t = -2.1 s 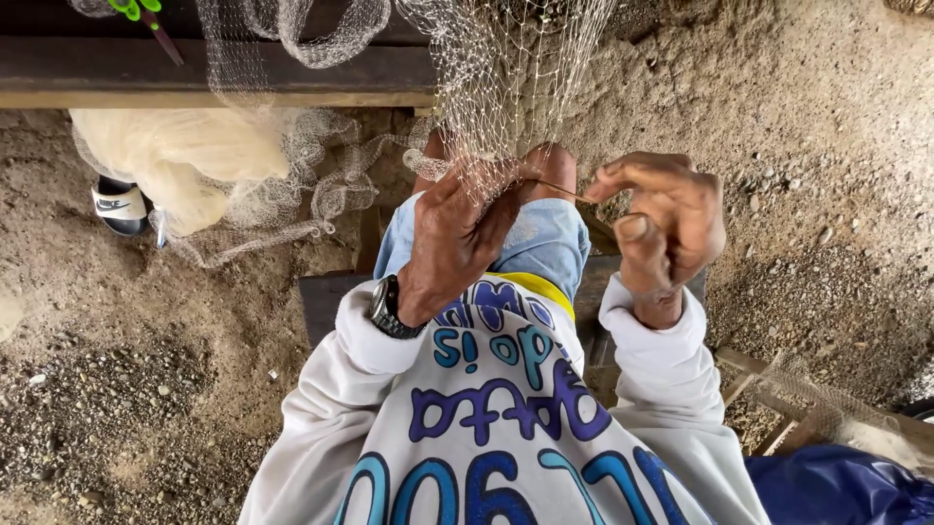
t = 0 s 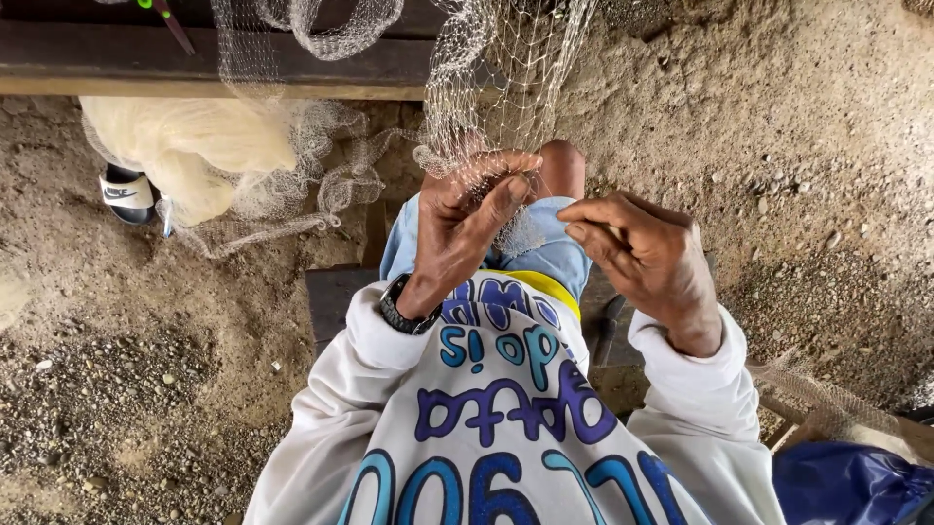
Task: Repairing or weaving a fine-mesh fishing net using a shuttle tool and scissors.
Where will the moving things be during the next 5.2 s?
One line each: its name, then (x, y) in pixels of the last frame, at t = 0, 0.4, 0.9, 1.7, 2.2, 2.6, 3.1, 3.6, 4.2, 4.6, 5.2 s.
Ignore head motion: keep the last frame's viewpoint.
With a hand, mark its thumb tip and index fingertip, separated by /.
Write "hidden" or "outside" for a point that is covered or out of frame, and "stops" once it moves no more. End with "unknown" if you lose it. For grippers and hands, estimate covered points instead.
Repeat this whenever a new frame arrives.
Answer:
white fine-mesh fishing net: (493, 90) (493, 92) (497, 92) (490, 84) (493, 93) (499, 93) (505, 78) (464, 60) (518, 76) (563, 74) (626, 82)
wooden netting shuttle: hidden hidden hidden (689, 179) (683, 223) (679, 254) (675, 288) (768, 240) (611, 182) (509, 144) (554, 161)
dark-handled knife: (609, 324) (609, 324) (609, 324) (609, 324) (609, 324) (609, 324) (609, 324) (609, 324) (609, 324) (609, 324) (690, 307)
left hand: (466, 193)/(516, 165) (476, 183)/(503, 154) (531, 186)/(536, 163) (512, 189)/(526, 174) (468, 212)/(497, 199) (461, 190)/(509, 181) (514, 198)/(535, 186) (480, 151)/(497, 150) (528, 186)/(538, 166) (586, 192)/(588, 163) (661, 211)/(647, 205)
right hand: (572, 233)/(565, 214) (568, 240)/(560, 229) (621, 238)/(602, 221) (662, 148)/(630, 159) (598, 281)/(580, 267) (573, 285)/(555, 275) (640, 272)/(617, 258) (784, 199)/(751, 176) (615, 192)/(609, 174) (616, 321)/(635, 326) (663, 291)/(668, 287)

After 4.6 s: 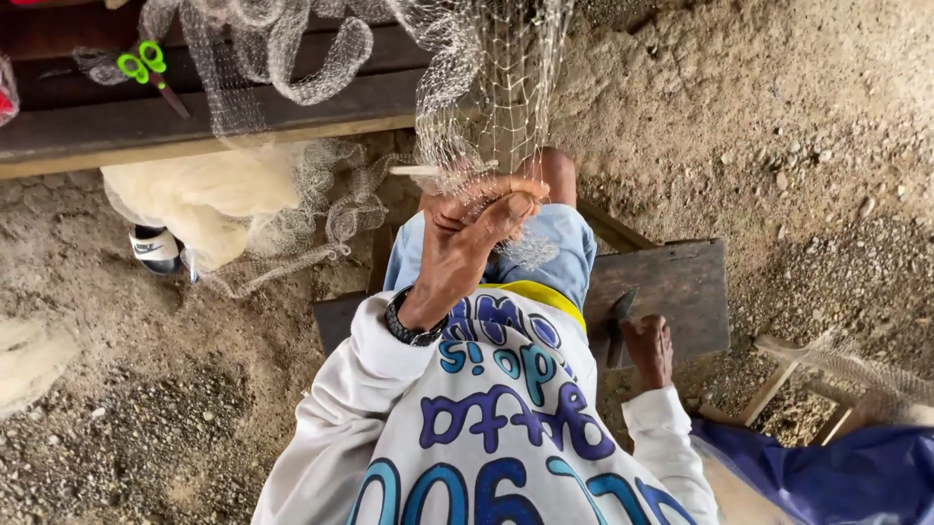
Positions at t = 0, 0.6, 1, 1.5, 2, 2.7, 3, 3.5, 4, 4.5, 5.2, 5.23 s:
white fine-mesh fishing net: (485, 99) (538, 101) (539, 104) (548, 108) (525, 107) (501, 99) (520, 104) (531, 108) (533, 109) (543, 111) stops
wooden netting shuttle: (445, 171) (482, 184) (478, 185) (471, 177) (455, 176) (451, 180) (464, 181) (469, 181) stops
dark-handled knife: (619, 324) (666, 304) (687, 237) (681, 219) (649, 196) (664, 171) (626, 210) (633, 201) (643, 200) (654, 193) (648, 188) (648, 188)
left hand: (522, 209)/(528, 178) (593, 219)/(583, 214) (587, 212)/(594, 189) (532, 211)/(534, 169) (467, 198)/(539, 192) (447, 184)/(528, 167) (566, 214)/(572, 205) (573, 220)/(576, 207) stops
right hand: (621, 320)/(643, 323) (649, 288)/(655, 283) (587, 222)/(612, 200) (618, 198)/(618, 200) (604, 196)/(597, 196) (641, 200)/(611, 179) (569, 252)/(604, 195) (588, 223)/(619, 177) (603, 228)/(607, 197) (626, 210)/(598, 197) (631, 202)/(592, 224) (631, 202)/(590, 226)

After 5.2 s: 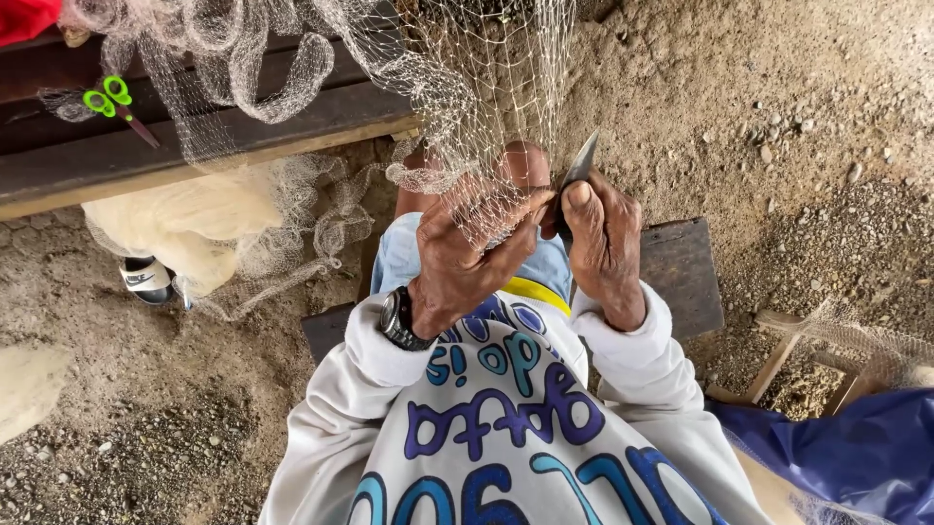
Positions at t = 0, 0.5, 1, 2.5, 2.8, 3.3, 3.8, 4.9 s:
white fine-mesh fishing net: (485, 108) (491, 107) (436, 88) (252, 155) (185, 149) (184, 142) (269, 103) (307, 71)
wooden netting shuttle: (423, 179) (424, 181) (399, 174) hidden hidden (547, 211) (632, 198) (518, 16)
dark-handled knife: (576, 172) (574, 176) (638, 194) hidden hidden hidden hidden (537, 339)
left hand: (530, 218)/(523, 200) (526, 211)/(520, 192) (436, 192)/(474, 141) (310, 249)/(318, 280) (237, 207)/(258, 180) (247, 201)/(250, 170) (320, 178)/(326, 147) (352, 177)/(377, 151)
right hand: (582, 189)/(549, 216) (573, 190)/(549, 217) (661, 197)/(608, 218) (427, 225)/(402, 216) (499, 227)/(495, 230) (576, 167)/(561, 143) (658, 199)/(644, 184) (450, 64)/(439, 63)

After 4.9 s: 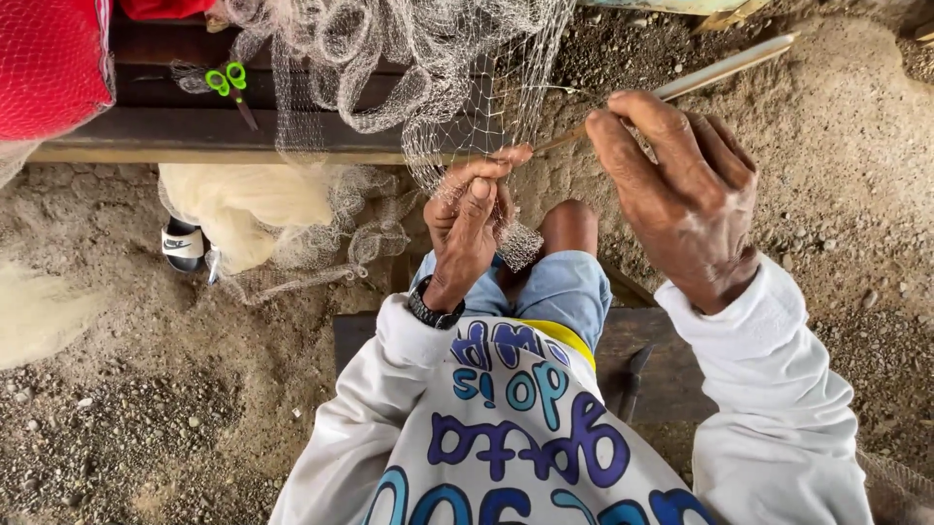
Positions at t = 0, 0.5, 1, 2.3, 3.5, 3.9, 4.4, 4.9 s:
white fine-mesh fishing net: (474, 95) (510, 112) (530, 115) (508, 123) (520, 150) (517, 152) (509, 149) (499, 139)
wooden netting shuttle: (671, 90) (624, 95) (626, 150) (624, 266) hidden hidden (495, 424) (548, 336)
left hand: (482, 187)/(507, 171) (504, 184)/(525, 172) (529, 207)/(547, 197) (497, 203)/(520, 204) (498, 235)/(512, 224) (485, 251)/(540, 227) (479, 238)/(539, 244) (540, 220)/(536, 220)
right hand: (596, 114)/(595, 112) (620, 120)/(626, 134) (594, 220)/(583, 210) (676, 324)/(661, 319) (647, 367)/(629, 356) (591, 398)/(579, 394) (500, 423)/(478, 403) (565, 261)/(562, 246)

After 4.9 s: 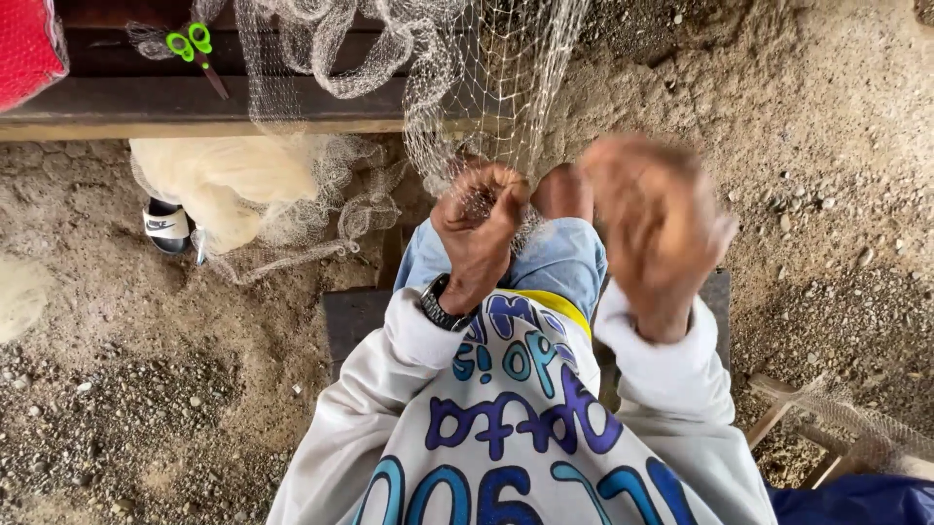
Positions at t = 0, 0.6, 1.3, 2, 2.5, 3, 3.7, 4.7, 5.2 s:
white fine-mesh fishing net: (479, 99) (485, 88) (486, 91) (487, 88) (478, 92) (483, 91) (471, 74) (497, 72) (483, 67)
wooden netting shuttle: (537, 311) (592, 216) (583, 218) (565, 289) (574, 291) (582, 292) (585, 156) (600, 117) (589, 153)
left hand: (526, 187)/(522, 188) (536, 182)/(534, 174) (530, 186)/(528, 176) (527, 175)/(528, 161) (517, 183)/(521, 170) (519, 183)/(519, 168) (515, 155)/(511, 155) (437, 137)/(504, 129) (510, 136)/(523, 136)
right hand: (552, 231)/(547, 216) (542, 178)/(543, 170) (547, 176)/(546, 168) (565, 360)/(542, 341) (530, 321)/(517, 311) (568, 269)/(548, 267) (554, 133)/(542, 135) (552, 121)/(548, 128) (555, 135)/(548, 146)

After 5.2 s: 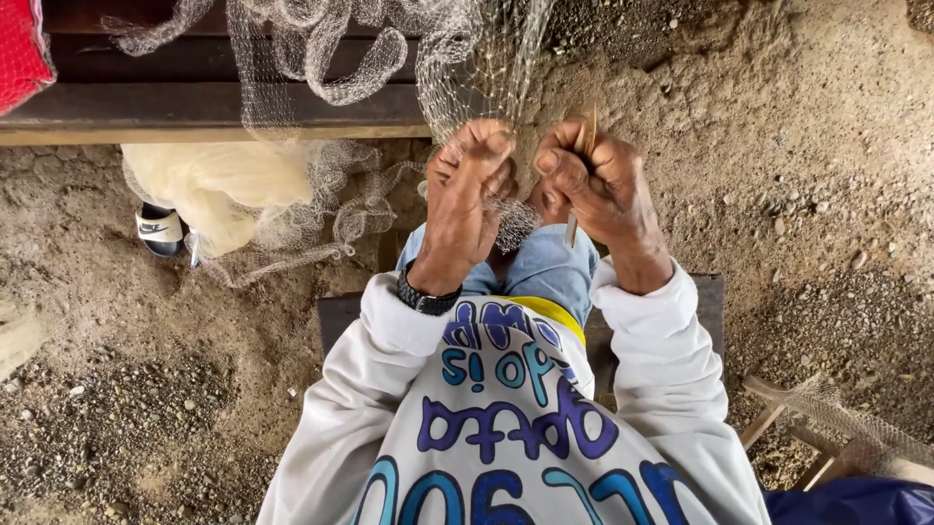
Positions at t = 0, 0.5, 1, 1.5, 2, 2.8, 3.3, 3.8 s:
white fine-mesh fishing net: (476, 80) (475, 79) (480, 83) (467, 92) (495, 115) (497, 123) stops
wooden netting shuttle: (582, 168) (583, 157) (573, 155) (660, 264) hidden hidden (541, 293) (631, 308)
left hand: (503, 151)/(517, 148) (504, 146)/(512, 149) (504, 147)/(513, 150) (490, 176)/(507, 166) (522, 196)/(525, 183) (449, 187)/(481, 196) (449, 192)/(515, 192) (525, 202)/(529, 198)
right hand: (548, 149)/(541, 160) (520, 140)/(519, 133) (541, 137)/(539, 138) (668, 275)/(606, 258) (568, 348)/(550, 329) (560, 327)/(533, 316) (534, 298)/(517, 303) (637, 304)/(621, 295)

